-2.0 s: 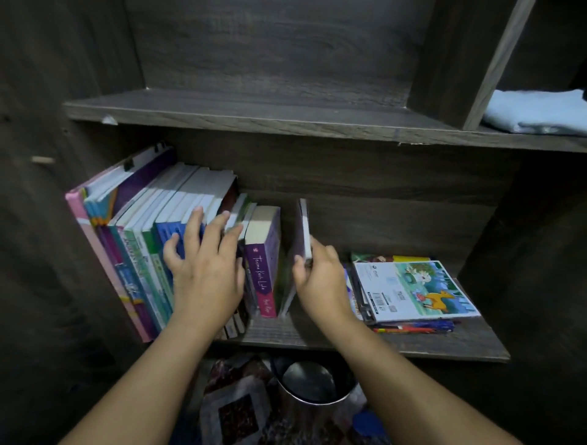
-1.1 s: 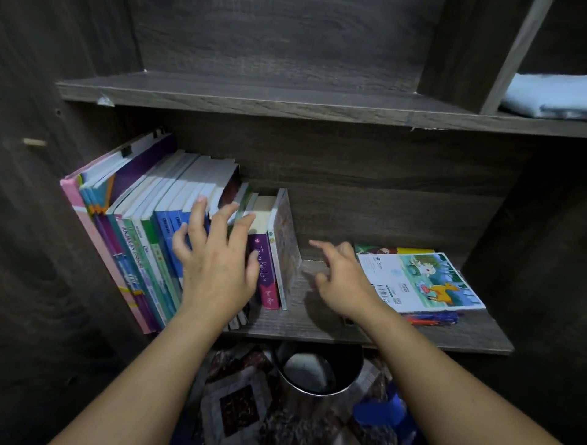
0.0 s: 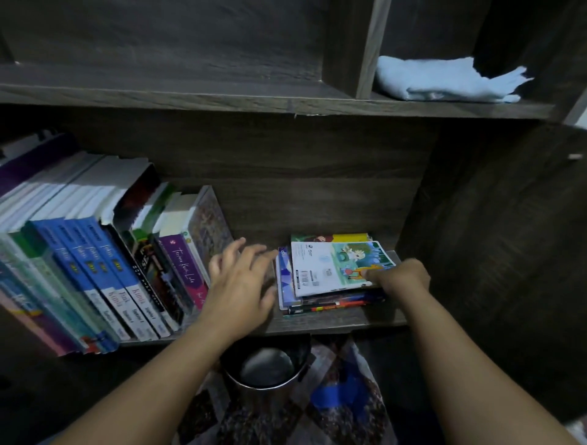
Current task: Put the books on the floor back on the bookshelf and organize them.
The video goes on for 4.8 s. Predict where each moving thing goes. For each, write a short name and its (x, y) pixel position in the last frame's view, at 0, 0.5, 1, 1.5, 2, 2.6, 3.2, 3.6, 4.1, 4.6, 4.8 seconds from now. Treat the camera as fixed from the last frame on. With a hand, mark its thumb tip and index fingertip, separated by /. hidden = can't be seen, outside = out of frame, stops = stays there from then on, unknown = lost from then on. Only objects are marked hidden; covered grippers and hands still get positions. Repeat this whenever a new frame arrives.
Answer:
thin book with cartoon deer cover: (341, 266) (266, 247) (203, 237) (189, 233) stops
yellow and black book: (335, 238) (335, 238) (335, 238) (335, 238) (335, 238) (338, 260) (332, 261) (322, 262) (274, 255) (203, 239) (207, 245)
left hand: (272, 291)/(272, 253) (176, 249)/(151, 206) (146, 262)/(128, 216) (157, 258)/(139, 222) (248, 284)/(245, 246) (268, 276)/(264, 239) (243, 273)/(237, 234) (238, 266)/(231, 228) (171, 234)/(157, 197) (139, 264)/(128, 219) (140, 266)/(129, 221)
right hand: (359, 272)/(393, 272) (301, 234)/(300, 220) (219, 243)/(226, 219) (250, 257)/(235, 242) (327, 267)/(326, 258) (352, 274)/(391, 267) (351, 281)/(390, 268) (349, 272)/(387, 269) (301, 238)/(297, 239) (204, 255)/(206, 223) (204, 266)/(213, 224)

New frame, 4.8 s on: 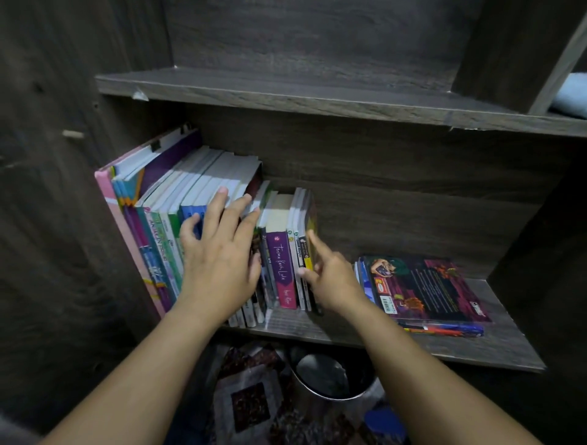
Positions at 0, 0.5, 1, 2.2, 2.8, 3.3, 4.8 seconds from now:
thin book with pale illustrated cover: (293, 248) (293, 248) (293, 248) (252, 333) (270, 225) (267, 209) (269, 215)
thin book with cartoon deer cover: (298, 246) (298, 246) (298, 246) (298, 246) (298, 246) (298, 246) (299, 217)
yellow and black book: (307, 246) (309, 250) (316, 245) (316, 245) (337, 201) (311, 254) (311, 254)
thick purple novel: (280, 255) (280, 255) (280, 255) (276, 224) (318, 248) (302, 249) (302, 249)
thin dark gray book: (266, 252) hidden hidden hidden (303, 238) (276, 218) (276, 218)
left hand: (254, 258)/(249, 215) (279, 258)/(268, 219) (306, 252)/(287, 243) (240, 266)/(252, 236) (251, 246)/(262, 190) (263, 276)/(257, 227) (297, 262)/(283, 203)
right hand: (299, 266)/(310, 226) (320, 280)/(305, 242) (345, 285)/(324, 262) (272, 259)/(264, 218) (303, 240)/(312, 237) (324, 263)/(324, 214) (333, 284)/(324, 231)

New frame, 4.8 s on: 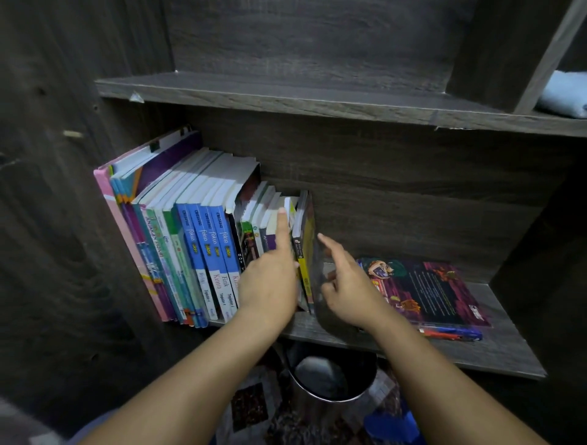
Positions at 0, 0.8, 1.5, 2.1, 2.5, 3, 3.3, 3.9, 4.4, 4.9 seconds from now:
thin book with cartoon deer cover: (289, 216) (240, 360) (267, 287) (273, 217) stops
yellow and black book: (305, 252) (299, 203) (330, 206) (325, 232) (311, 252) (310, 238) (311, 240) (306, 255) (232, 338) (246, 332)
thick purple novel: (274, 231) (262, 222) (306, 242) (307, 250) (297, 259) (288, 218) (288, 218) (288, 218) (285, 239) (316, 249)
thin dark gray book: (271, 218) (271, 218) (296, 240) (277, 216) (277, 216) (277, 216) (277, 216) (277, 216) (277, 216) (296, 244)
left hand: (290, 261)/(275, 202) (236, 289)/(252, 226) (251, 256)/(259, 198) (254, 265)/(258, 221) (274, 264)/(269, 241) (317, 249)/(297, 216) (304, 245)/(296, 234) (300, 260)/(290, 201) (236, 276)/(260, 223) (249, 278)/(264, 225)
right hand: (327, 283)/(318, 231) (275, 262)/(264, 216) (302, 239)/(306, 231) (310, 263)/(327, 204) (317, 282)/(313, 240) (334, 291)/(310, 266) (344, 295)/(321, 276) (333, 291)/(308, 261) (285, 260)/(278, 215) (304, 236)/(312, 228)

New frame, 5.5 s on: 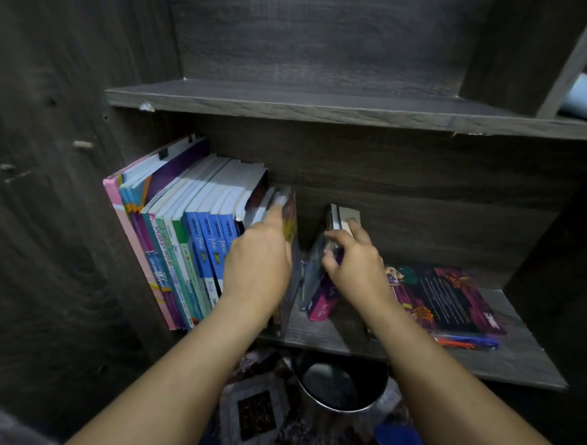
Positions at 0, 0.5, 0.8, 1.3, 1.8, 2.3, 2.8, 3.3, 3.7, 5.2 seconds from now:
yellow and black book: (289, 257) (286, 229) (279, 268) stops
thick purple novel: (336, 261) (316, 265) (306, 264) stops
thin dark gray book: (318, 257) (301, 246) stops
maroon and black book: (440, 299) (440, 299) (440, 299) (440, 299) (438, 301) (432, 286) (376, 263) (324, 249) (325, 261) (325, 261)
blue Bahasa Melayu book: (460, 311) (460, 311) (460, 311) (460, 311) (460, 311) (460, 311) (460, 311) (460, 311) (460, 311) (444, 283)
left hand: (276, 233)/(274, 190) (273, 285)/(266, 227) (279, 277)/(270, 229) (374, 308)/(369, 274) (402, 327)/(404, 299) (374, 323)/(379, 299) (291, 252)/(288, 224) (286, 272)/(290, 225) (305, 274)/(307, 230) (316, 277)/(309, 230)
right hand: (328, 250)/(326, 229) (317, 281)/(327, 223) (320, 284)/(316, 246) (425, 320)/(414, 298) (441, 319)/(473, 301) (462, 266)/(484, 248) (374, 257)/(377, 236) (314, 268)/(317, 221) (372, 280)/(362, 246) (420, 292)/(412, 277)

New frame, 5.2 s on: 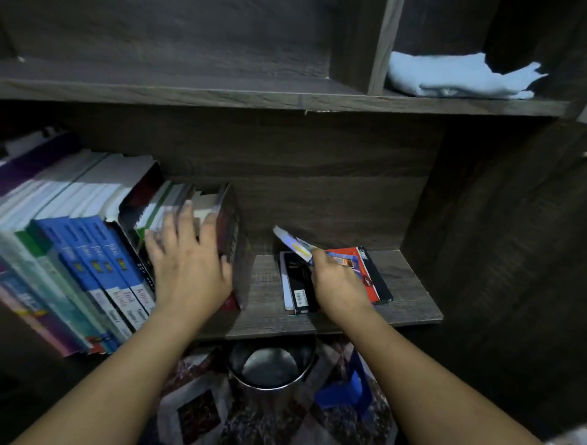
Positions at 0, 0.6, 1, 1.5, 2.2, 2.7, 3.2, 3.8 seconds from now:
blue Bahasa Melayu book: (312, 252) (204, 232) (208, 248) (226, 244) stops
red and black book: (344, 273) (344, 273) (344, 273) (344, 273) (330, 278) (322, 261) (262, 233) (237, 250)
left hand: (220, 267)/(206, 221) (183, 268)/(179, 231) (194, 262)/(186, 226) (274, 295)/(274, 267) (293, 317)/(306, 286) (271, 274)/(274, 236) (198, 263)/(196, 224) (198, 267)/(195, 224)
right hand: (322, 264)/(315, 251) (226, 260)/(230, 245) (250, 280)/(236, 246) (325, 301)/(315, 271) (334, 298)/(371, 271) (341, 246)/(366, 223) (268, 226)/(277, 206) (237, 268)/(240, 232)

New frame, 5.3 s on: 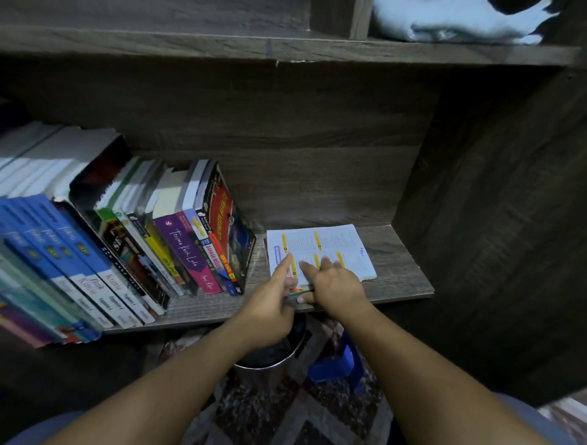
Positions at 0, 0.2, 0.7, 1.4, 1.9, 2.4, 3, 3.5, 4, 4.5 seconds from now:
white book with yellow highlights: (319, 255) (320, 257) (322, 259) (245, 207) (234, 224) (237, 230) stops
colorful comic book with green spine: hidden hidden hidden (308, 256) (308, 256) (312, 257) (316, 256) (234, 206) (221, 226) (227, 227)
left hand: (286, 305)/(290, 250) (273, 314)/(277, 256) (256, 280)/(249, 229) (185, 243)/(174, 194) (180, 257)/(172, 200) (196, 258)/(196, 201) (188, 250)/(187, 191) (172, 250)/(181, 194) (160, 251)/(164, 197) (176, 257)/(171, 204)
right hand: (299, 296)/(304, 258) (309, 287)/(304, 256) (320, 288)/(310, 259) (264, 221)/(270, 221) (232, 257)/(228, 237) (293, 298)/(291, 257) (300, 260)/(297, 247) (252, 218)/(253, 206) (204, 259)/(227, 213) (235, 239)/(221, 184)

